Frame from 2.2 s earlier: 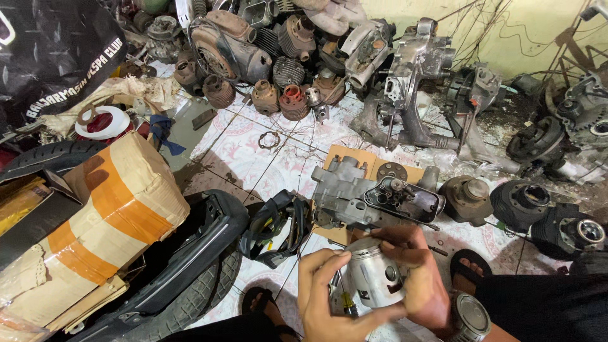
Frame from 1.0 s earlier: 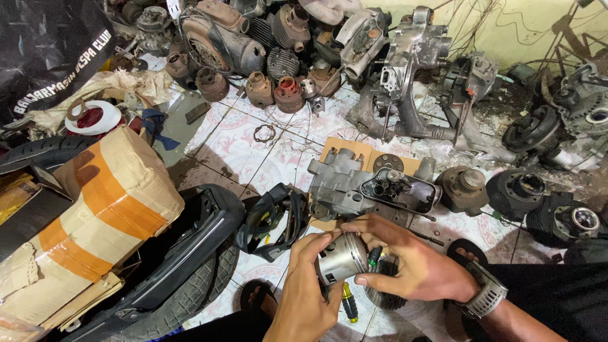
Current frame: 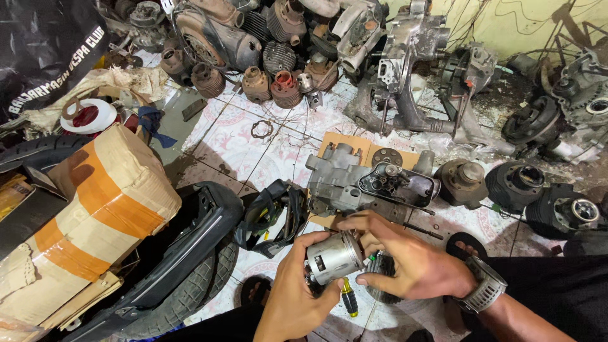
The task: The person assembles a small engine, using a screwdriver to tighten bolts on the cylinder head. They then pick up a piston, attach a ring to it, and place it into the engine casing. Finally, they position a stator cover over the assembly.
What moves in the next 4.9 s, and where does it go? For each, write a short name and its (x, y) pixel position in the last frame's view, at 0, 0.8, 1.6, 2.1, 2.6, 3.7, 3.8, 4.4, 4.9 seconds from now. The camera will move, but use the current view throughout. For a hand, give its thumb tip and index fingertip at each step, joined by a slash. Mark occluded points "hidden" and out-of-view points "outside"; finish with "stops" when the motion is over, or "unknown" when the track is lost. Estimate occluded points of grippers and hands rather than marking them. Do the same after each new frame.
silver piston: (334, 257) (334, 259) (337, 261) (333, 260) (336, 257) (344, 249) stops
left hand: (339, 279)/(327, 236) (338, 281)/(328, 237) (339, 281)/(330, 243) (339, 284)/(326, 242) (337, 253)/(334, 242) (357, 271)/(327, 223) (357, 269)/(327, 223) (344, 262)/(319, 219) (357, 267)/(333, 221)
right hand: (358, 281)/(341, 227) (358, 275)/(344, 243) (357, 281)/(340, 234) (356, 280)/(339, 229) (355, 272)/(337, 229) (364, 247)/(349, 232) (364, 244)/(352, 238) (361, 238)/(346, 239) (359, 239)/(345, 239)

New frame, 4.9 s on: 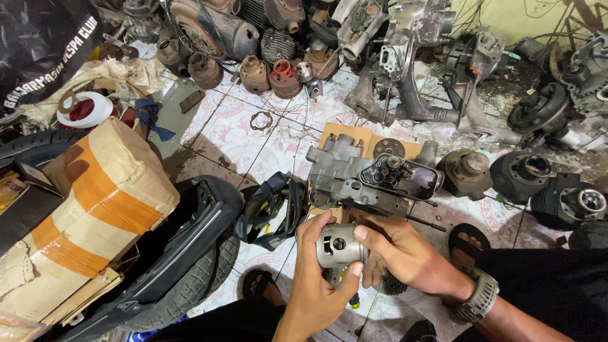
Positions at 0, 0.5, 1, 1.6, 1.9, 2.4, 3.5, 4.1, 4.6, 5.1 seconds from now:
silver piston: (342, 245) (341, 244) (349, 236) (344, 234) (348, 231) (348, 230) (345, 235) (343, 238) (356, 243) (360, 248)
left hand: (354, 263)/(330, 216) (319, 246)/(322, 216) (340, 261)/(334, 240) (324, 248)/(332, 241) (313, 254)/(314, 251) (340, 248)/(339, 242) (334, 253)/(334, 250) (291, 237)/(303, 245) (320, 255)/(332, 238) (326, 265)/(334, 246)
right hand: (357, 233)/(343, 233) (355, 231)/(348, 242) (368, 225)/(362, 235) (363, 230)/(356, 217) (370, 225)/(361, 212) (369, 225)/(361, 215) (363, 234)/(356, 219) (364, 233)/(353, 221) (387, 235)/(348, 207) (388, 237)/(346, 212)

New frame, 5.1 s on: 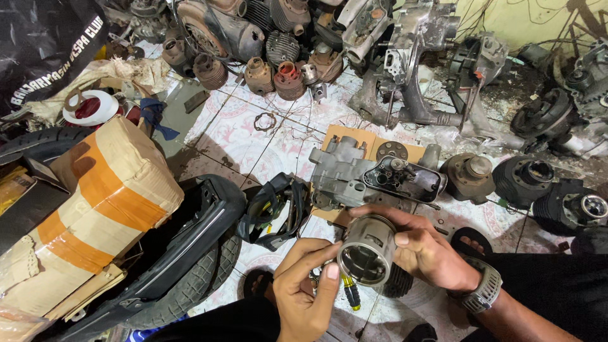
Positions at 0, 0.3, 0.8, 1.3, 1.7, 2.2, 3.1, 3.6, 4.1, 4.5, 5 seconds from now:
silver piston: (367, 249) (370, 253) (352, 245) (344, 251) (341, 253) (345, 249) (338, 253) (334, 250) (330, 249) (329, 250) (328, 254)
left hand: (333, 265)/(341, 246) (337, 269)/(343, 251) (361, 273)/(329, 222) (351, 267)/(328, 228) (346, 267)/(327, 234) (283, 247)/(271, 219) (346, 267)/(330, 226) (334, 253)/(328, 228) (325, 241)/(327, 234) (321, 237)/(327, 234) (337, 259)/(327, 235)
right hand: (395, 238)/(352, 213) (397, 241)/(353, 215) (374, 261)/(360, 218) (363, 269)/(353, 224) (362, 271)/(351, 229) (362, 273)/(358, 226) (357, 283)/(349, 224) (356, 275)/(345, 228) (353, 275)/(340, 228) (352, 275)/(342, 226) (352, 278)/(343, 236)

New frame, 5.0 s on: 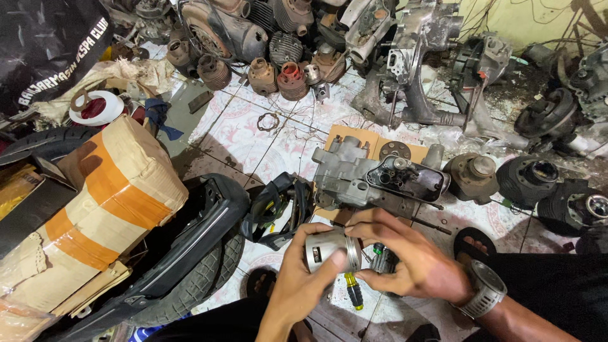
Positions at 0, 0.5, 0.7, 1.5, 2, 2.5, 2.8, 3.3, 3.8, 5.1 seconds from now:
silver piston: (333, 252) (340, 261) (340, 262) (337, 268) (342, 262) (351, 265) (349, 267) (345, 270) (337, 269) (309, 229)
left hand: (342, 256)/(331, 233) (361, 282)/(340, 233) (363, 285)/(344, 236) (359, 288)/(345, 243) (353, 277)/(348, 242) (353, 270)/(351, 247) (354, 270)/(350, 248) (354, 277)/(351, 247) (352, 275)/(348, 243) (204, 230)/(212, 222)
right hand: (356, 275)/(347, 234) (363, 277)/(352, 239) (364, 280)/(354, 242) (363, 288)/(351, 246) (373, 293)/(350, 242) (372, 290)/(350, 245) (369, 288)/(350, 249) (369, 289)/(348, 251) (368, 289)/(346, 246) (318, 242)/(316, 223)

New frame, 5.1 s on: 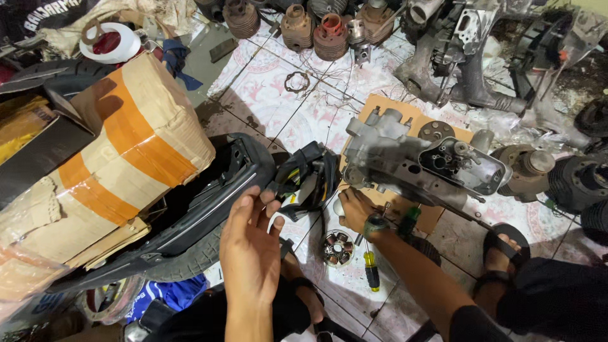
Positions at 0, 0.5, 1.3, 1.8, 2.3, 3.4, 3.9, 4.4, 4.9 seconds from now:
grey engine casing with long studs: (418, 161) (418, 161) (419, 165) (407, 163) (405, 168) (409, 167) (411, 159) (399, 155) (386, 154)
left hand: (247, 200)/(255, 191) (256, 201)/(263, 191) (360, 161)/(366, 157) (406, 174)/(399, 152) (329, 140)/(345, 142) (358, 124)/(350, 120) (354, 136)/(346, 134) (348, 156)/(339, 161) (338, 172)/(336, 182)
right hand: (342, 219)/(343, 200) (334, 220)/(335, 201) (449, 259)/(449, 252) (503, 169)/(503, 179) (483, 181)/(480, 180) (501, 160)/(502, 163) (511, 93)/(513, 121) (477, 69)/(489, 98) (440, 69)/(464, 94)

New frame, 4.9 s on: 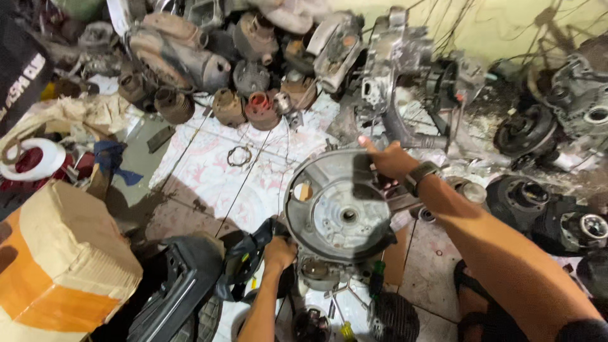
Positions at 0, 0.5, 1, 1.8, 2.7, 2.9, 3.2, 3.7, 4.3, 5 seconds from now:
grey engine casing with long studs: (340, 209) (335, 208) (330, 211) (331, 214) (331, 210) (330, 210) (330, 210) (330, 213) stops
round stator plate with coils and wires: (312, 327) (312, 327) (312, 327) (312, 327) (308, 330) (307, 335) outside outside (397, 315) (386, 272)
left hand: (293, 243)/(293, 254) (293, 246)/(294, 256) (277, 207)/(271, 207) (302, 215)/(274, 200) (301, 216)/(271, 200) (301, 216)/(272, 201) (301, 215)/(271, 200) (302, 217)/(272, 199) (301, 217)/(269, 197) (302, 217)/(297, 211)
right hand: (357, 135)/(388, 148) (358, 139)/(384, 149) (353, 139)/(380, 148) (380, 253)/(382, 251) (314, 330)/(306, 310) (310, 332)/(301, 321) outside/(307, 330) outside outside/(372, 289) (425, 296)/(359, 262)

